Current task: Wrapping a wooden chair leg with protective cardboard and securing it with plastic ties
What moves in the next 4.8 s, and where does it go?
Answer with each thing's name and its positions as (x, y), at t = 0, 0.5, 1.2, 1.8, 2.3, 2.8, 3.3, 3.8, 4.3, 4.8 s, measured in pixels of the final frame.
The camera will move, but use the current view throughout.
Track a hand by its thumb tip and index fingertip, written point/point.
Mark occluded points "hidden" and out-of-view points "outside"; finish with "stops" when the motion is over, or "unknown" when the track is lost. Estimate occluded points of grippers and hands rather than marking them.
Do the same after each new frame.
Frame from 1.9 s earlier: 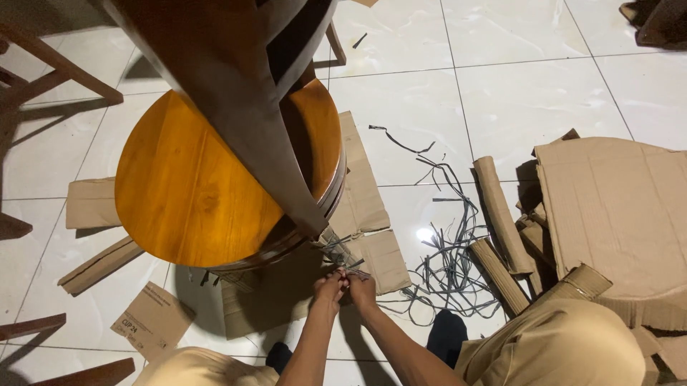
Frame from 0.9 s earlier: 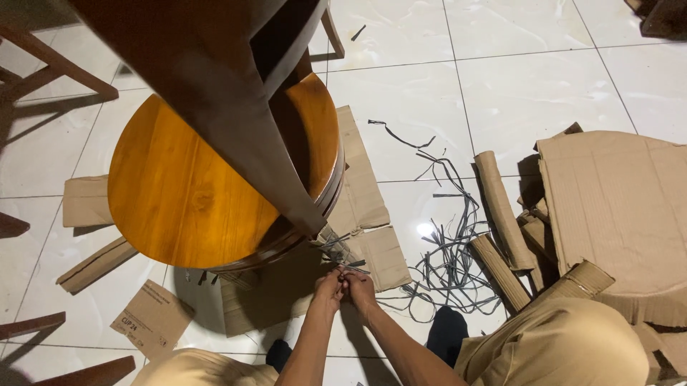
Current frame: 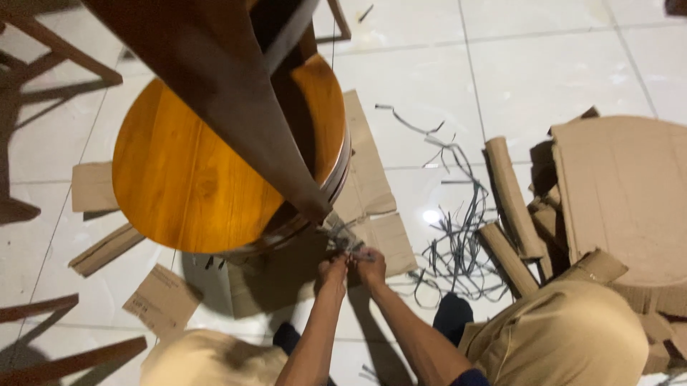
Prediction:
left hand: (346, 255)/(339, 261) (344, 250)/(338, 256) (342, 256)/(337, 260) (346, 253)/(342, 259) (344, 257)/(342, 261) (334, 261)/(337, 265) (328, 264)/(335, 264) (338, 263)/(337, 264) (337, 259)/(336, 261) (336, 258)/(332, 263)
right hand: (360, 258)/(363, 252) (349, 246)/(350, 251) (347, 252)/(349, 253) (349, 250)/(347, 253) (349, 251)/(349, 258) (350, 251)/(350, 257) (357, 253)/(356, 257) (362, 255)/(360, 260) (358, 256)/(356, 257) (354, 256)/(354, 258)

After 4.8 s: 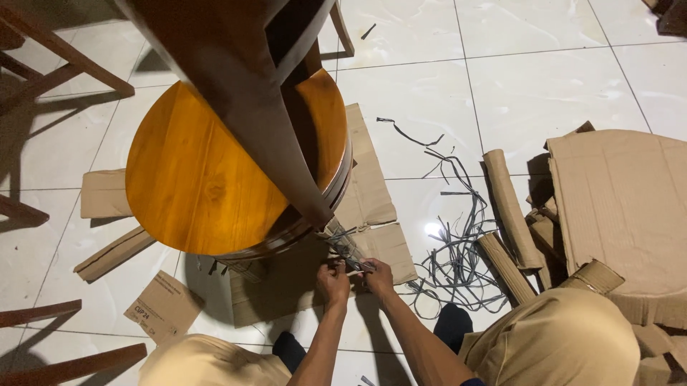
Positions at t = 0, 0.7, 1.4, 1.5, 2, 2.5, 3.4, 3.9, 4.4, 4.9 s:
thin plastic tie: hidden hidden (382, 277) (382, 278) (376, 282) (345, 277) (367, 259) (342, 265) (354, 267) (350, 266)
left hand: (341, 263)/(338, 268) (335, 257)/(331, 261) (341, 264)/(336, 261) (341, 265)/(336, 263) (328, 278)/(326, 272) (344, 277)/(342, 277) (333, 275)/(335, 273) (329, 276)/(325, 275) (351, 269)/(347, 273) (349, 261)/(351, 262)
right hand: (359, 261)/(359, 263) (373, 266)/(369, 266) (410, 268)/(413, 263) (412, 267)/(416, 259) (427, 261)/(430, 254) (347, 283)/(345, 287) (405, 250)/(401, 248) (356, 251)/(353, 252) (370, 258)/(367, 261) (352, 276)/(350, 279)

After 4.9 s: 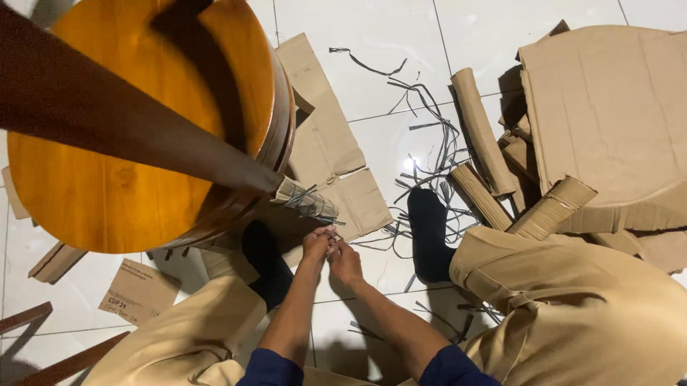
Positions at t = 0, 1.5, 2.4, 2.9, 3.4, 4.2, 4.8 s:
thin plastic tie: (332, 236) (336, 249) (334, 262) (333, 263) (328, 250) stops
left hand: (331, 229)/(334, 229) (335, 247)/(334, 243) (332, 257)/(334, 258) (332, 263)/(333, 267) (318, 259)/(316, 259) (310, 266)/(300, 278) (311, 256)/(310, 267)
right hand: (333, 249)/(332, 252) (346, 246)/(343, 250) (334, 264)/(327, 266) (340, 262)/(336, 268) (343, 236)/(343, 242) (339, 232)/(338, 238) (342, 239)/(340, 241)

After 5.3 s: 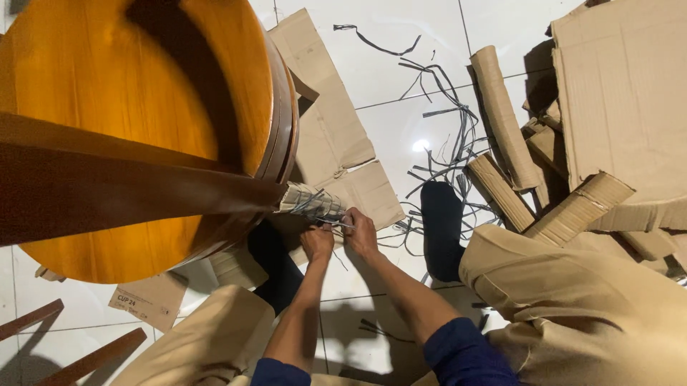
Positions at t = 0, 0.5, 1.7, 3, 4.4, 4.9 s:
left hand: (322, 225)/(321, 235) (323, 227)/(322, 234) (330, 226)/(325, 231) (323, 225)/(324, 229) (324, 228)/(325, 234) (302, 233)/(299, 232)
right hand: (344, 221)/(343, 223) (341, 229)/(334, 235) (340, 227)/(338, 231) (333, 224)/(334, 223) (346, 207)/(346, 202) (362, 178)/(362, 178)

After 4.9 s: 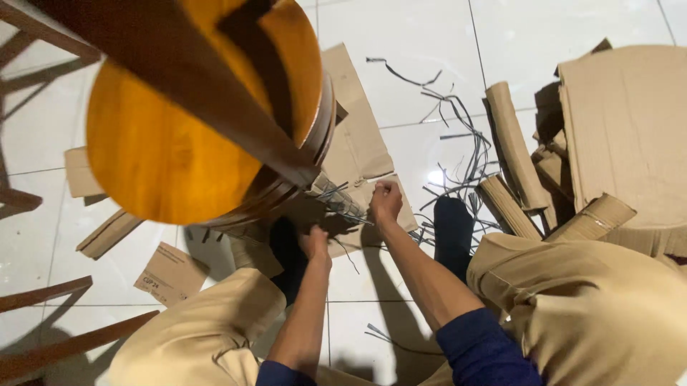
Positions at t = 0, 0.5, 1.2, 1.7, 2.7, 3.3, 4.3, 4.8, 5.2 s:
wooden chair with round seat: (209, 109) (209, 109) (221, 97) (226, 80) (219, 76) (212, 74) (198, 93) (195, 87) (185, 94)
dark plastic tie: (350, 216) (350, 216) (360, 227) (349, 233) (316, 231) (318, 230) (284, 234) (279, 240) (265, 234)
thin plastic tie: (349, 231) (349, 231) (351, 241) (343, 243) (317, 242) (321, 243) (286, 243) (281, 249) (269, 244)
flat cardboard sheet: (343, 177) (343, 177) (343, 177) (343, 177) (334, 193) (334, 182) (323, 189) (316, 193) (305, 190)
left hand: (319, 229)/(315, 229) (145, 200)/(152, 200) (186, 191)/(145, 217) (169, 165)/(147, 175) (154, 150)/(153, 160) (195, 164)/(175, 167) (174, 173)/(161, 162) (147, 163)/(154, 155) (148, 162)/(150, 151)
right hand: (379, 183)/(379, 183) (319, 39)/(328, 26) outside outside outside outside (307, 28)/outside (301, 31)/outside (312, 49)/(299, 16)

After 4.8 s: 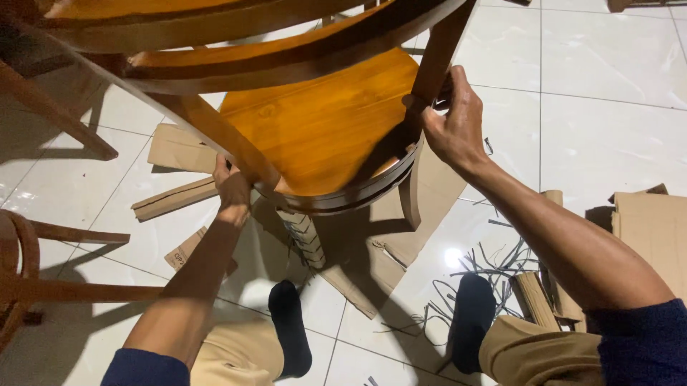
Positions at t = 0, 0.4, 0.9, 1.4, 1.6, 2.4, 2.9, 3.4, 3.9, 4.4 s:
wooden chair with round seat: (320, 113) (313, 116) (315, 112) (314, 116) (316, 113) (329, 111) (329, 104) (333, 114) (349, 102) (349, 102)
dark plastic tie: (312, 257) (303, 248) (302, 249) (301, 251) (308, 245) (299, 227) (301, 219) (299, 226) stops
thin plastic tie: (311, 266) (303, 257) (302, 258) (301, 258) (306, 253) (299, 234) (302, 227) (300, 235) stops
left hand: (237, 153)/(243, 149) (238, 153)/(244, 145) (238, 164)/(250, 170) (238, 148)/(251, 160) (242, 141)/(254, 152) (242, 112)/(253, 125) (236, 158)/(246, 159) (254, 239)/(245, 224) (317, 278)/(324, 273) (362, 338)/(369, 336)
right hand: (417, 101)/(428, 81) (421, 116)/(424, 92) (392, 87)/(412, 97) (398, 95)/(415, 114) (395, 94)/(418, 114) (380, 103)/(402, 118) (385, 90)/(403, 78) (420, 122)/(431, 95) (413, 242)/(426, 233) (453, 314)/(472, 299)

